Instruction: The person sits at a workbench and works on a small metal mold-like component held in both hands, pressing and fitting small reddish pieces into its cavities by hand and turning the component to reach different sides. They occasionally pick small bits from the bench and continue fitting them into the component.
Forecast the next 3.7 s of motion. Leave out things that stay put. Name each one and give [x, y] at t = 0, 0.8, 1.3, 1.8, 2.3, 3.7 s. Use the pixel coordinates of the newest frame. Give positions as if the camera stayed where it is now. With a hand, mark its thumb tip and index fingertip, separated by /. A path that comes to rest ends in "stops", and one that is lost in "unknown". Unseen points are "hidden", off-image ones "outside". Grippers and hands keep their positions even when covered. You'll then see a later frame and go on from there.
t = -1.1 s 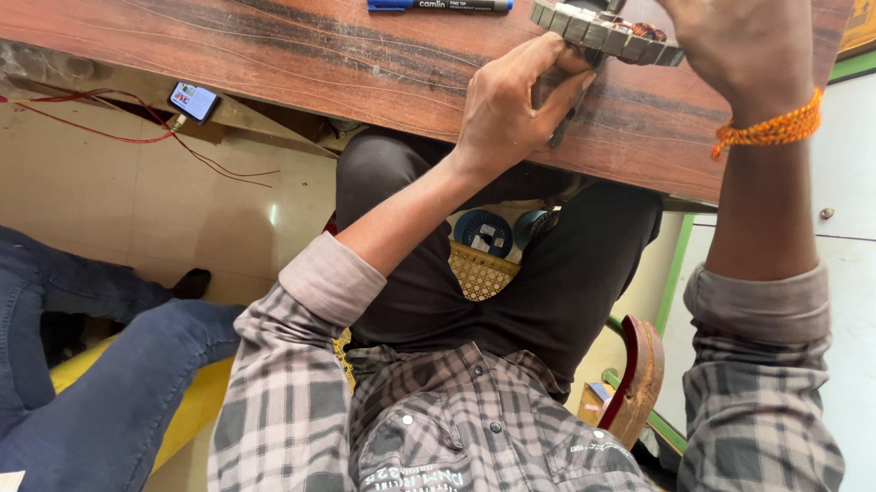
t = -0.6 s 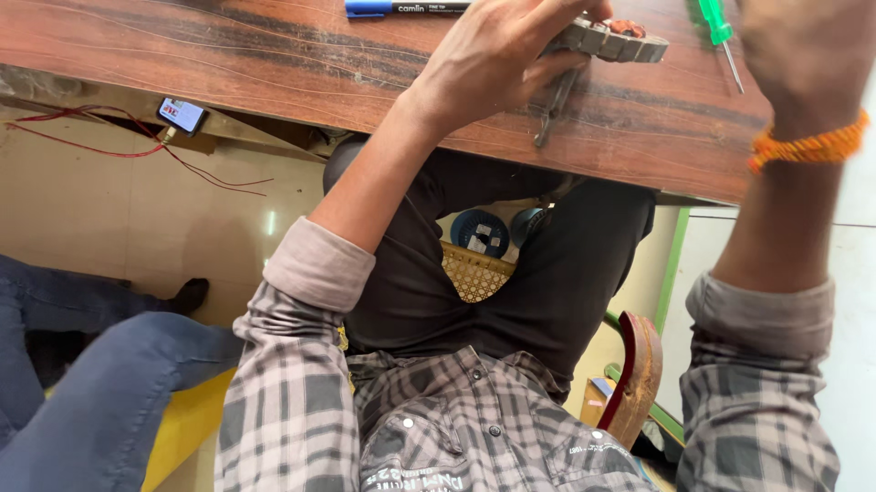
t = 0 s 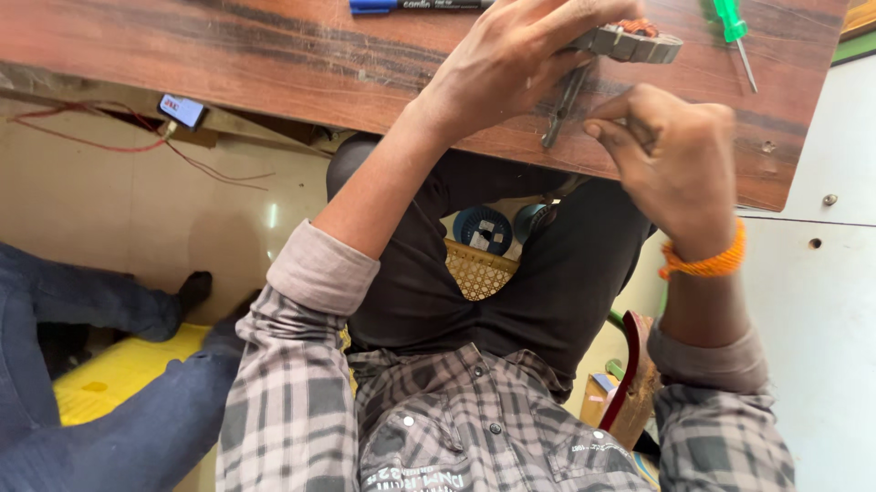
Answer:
round slotted metal stator with copper windings: [616, 40] [598, 31] [591, 24] [599, 27] [620, 42] [604, 33]
left hand: [588, 60]/[625, 2] [567, 114]/[566, 110] [579, 86]/[561, 78] [573, 65]/[563, 63] [590, 69]/[641, 5] [557, 98]/[569, 87]
right hand: [595, 119]/[601, 119] [651, 140]/[649, 136] [615, 2]/outside outside [745, 5]/[748, 18] [619, 149]/[624, 145]

